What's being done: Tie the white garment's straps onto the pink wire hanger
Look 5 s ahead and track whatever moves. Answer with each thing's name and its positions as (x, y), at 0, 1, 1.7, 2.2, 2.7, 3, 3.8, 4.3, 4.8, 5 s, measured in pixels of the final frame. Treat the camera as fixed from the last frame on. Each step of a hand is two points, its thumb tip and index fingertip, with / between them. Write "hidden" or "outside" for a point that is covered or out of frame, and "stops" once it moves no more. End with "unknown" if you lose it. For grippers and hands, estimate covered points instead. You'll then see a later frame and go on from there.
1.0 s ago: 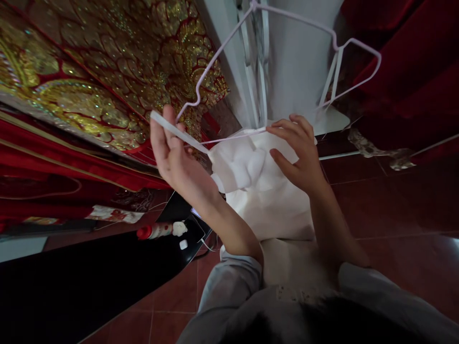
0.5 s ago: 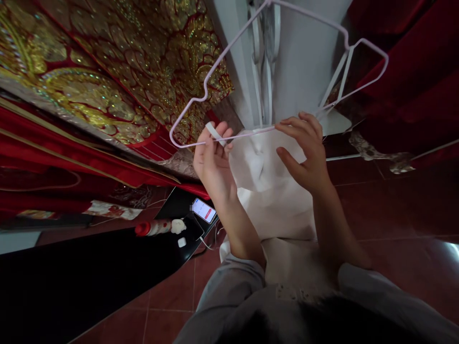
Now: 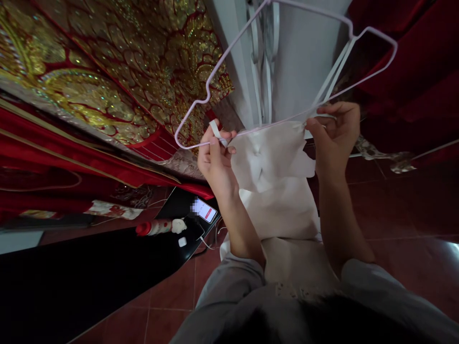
pink wire hanger: (284, 73) (278, 75) (277, 74) (293, 68) (285, 73) (286, 74) (289, 76) (283, 75) (288, 72) (291, 72)
left hand: (215, 134)/(219, 125) (212, 134)/(218, 127) (216, 135)/(220, 128) (219, 137)/(225, 129) (182, 156)/(173, 146) (197, 127)/(204, 117) (201, 127)/(202, 129) (199, 131)/(203, 134) (201, 134)/(204, 135) (206, 135)/(210, 136)
right hand: (308, 121)/(322, 116) (377, 41)/(402, 2) (341, 58)/(356, 8) (282, 124)/(288, 93) (281, 140)/(283, 120) (282, 142)/(284, 120) (274, 153)/(278, 125) (376, 56)/(385, 42) (327, 113)/(336, 62) (294, 148)/(289, 122)

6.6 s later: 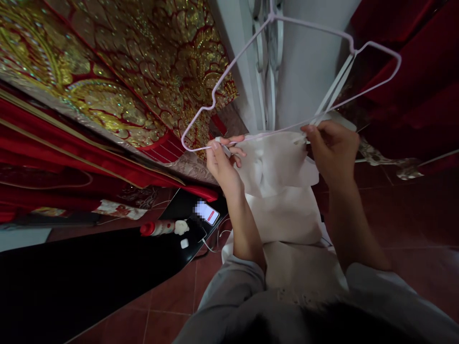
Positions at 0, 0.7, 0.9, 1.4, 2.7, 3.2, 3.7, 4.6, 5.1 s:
pink wire hanger: (285, 82) (283, 83) (280, 83) (298, 79) (286, 83) (279, 82) (286, 80) (279, 85) (279, 82)
left hand: (214, 138)/(226, 146) (206, 138)/(221, 147) (207, 137)/(220, 148) (211, 138)/(224, 148) (192, 114)/(183, 109) (204, 126)/(210, 135) (212, 130)/(216, 139) (179, 144)/(184, 134) (213, 137)/(223, 146)
right hand: (306, 129)/(303, 136) (323, 93)/(328, 71) (361, 61)/(390, 11) (362, 122)/(442, 71) (289, 153)/(295, 128) (313, 119)/(325, 79) unknown

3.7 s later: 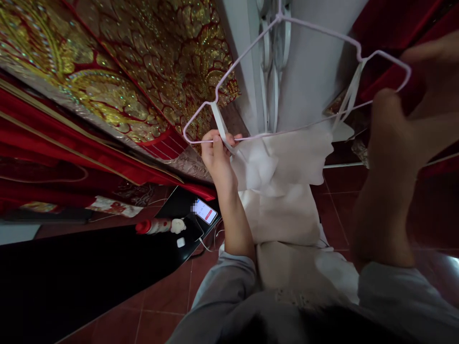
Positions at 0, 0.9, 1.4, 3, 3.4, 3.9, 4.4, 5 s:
pink wire hanger: (291, 80) (283, 85) (285, 82) (294, 82) (293, 80) (289, 80) (290, 82) (287, 85)
left hand: (214, 127)/(218, 137) (180, 141)/(186, 131) (216, 135)/(225, 144) (225, 116)/(211, 112) (194, 129)/(202, 133) (187, 124)/(199, 139) unknown

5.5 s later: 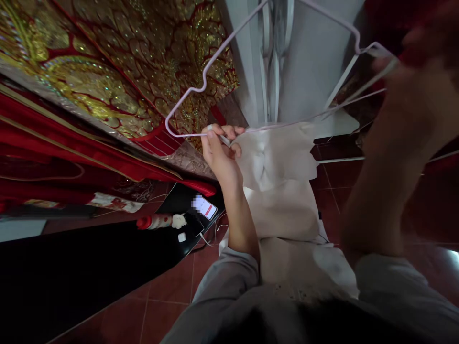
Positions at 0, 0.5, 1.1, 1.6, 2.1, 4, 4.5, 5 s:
pink wire hanger: (284, 69) (284, 65) (293, 67) (296, 69) (300, 62) (294, 63) (302, 61) (299, 65)
left hand: (204, 123)/(218, 134) (211, 125)/(225, 135) (181, 136)/(175, 122) (211, 102)/(206, 105) (198, 122)/(211, 132) (211, 121)/(222, 136) (222, 129)/(233, 140) (192, 131)/(184, 120)
right hand: (398, 57)/outside (448, 86)/(415, 73) (294, 140)/(298, 121) (290, 145)/(299, 123) (379, 100)/(426, 58) (365, 48)/(338, 38) (320, 139)/(324, 111) (302, 138)/(297, 126)

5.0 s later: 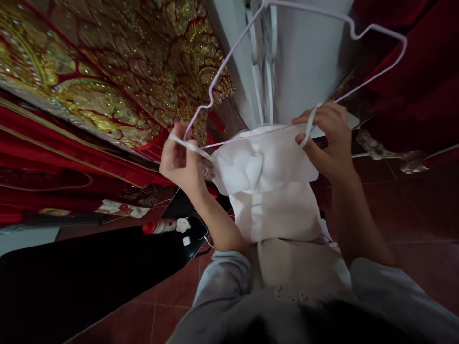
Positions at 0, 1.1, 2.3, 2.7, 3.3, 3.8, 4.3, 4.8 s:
left hand: (189, 138)/(181, 128) (201, 132)/(215, 137) (193, 137)/(212, 138) (194, 135)/(209, 144) (200, 131)/(212, 145) (188, 151)/(192, 144) (202, 101)/(210, 120) (207, 130)/(216, 137)
right hand: (294, 139)/(291, 127) (348, 75)/(371, 24) (288, 137)/(279, 130) (335, 122)/(335, 113) (432, 48)/(450, 26) (292, 135)/(291, 126) (290, 139)/(294, 127) (295, 137)/(303, 113)

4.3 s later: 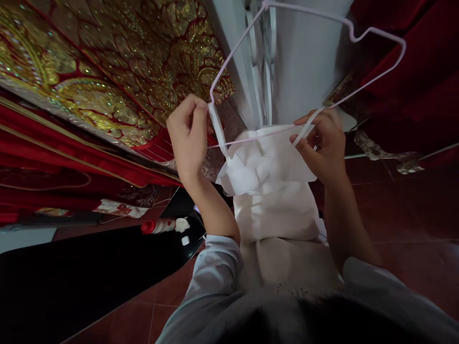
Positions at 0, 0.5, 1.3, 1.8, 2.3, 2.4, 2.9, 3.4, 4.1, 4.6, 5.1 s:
pink wire hanger: (285, 73) (283, 75) (280, 79) (278, 80) (281, 74) (273, 76) (276, 76) (285, 73) (283, 73) (286, 75) (278, 75)
left hand: (202, 102)/(210, 121) (207, 130)/(216, 137) (201, 132)/(212, 137) (231, 146)/(239, 147) (199, 141)/(199, 134) (207, 136)/(219, 134) (216, 134)/(228, 137) (219, 133)/(229, 137) (188, 142)/(179, 132) (191, 128)/(201, 137) (204, 135)/(215, 140)
right hand: (289, 140)/(293, 128) (293, 138)/(301, 115) (327, 102)/(344, 53) (279, 144)/(278, 129) (278, 146)/(277, 129) (275, 148)/(274, 129) (328, 96)/(323, 87) (411, 71)/outside (293, 140)/(295, 122) (291, 138)/(296, 124) (350, 85)/(416, 8)

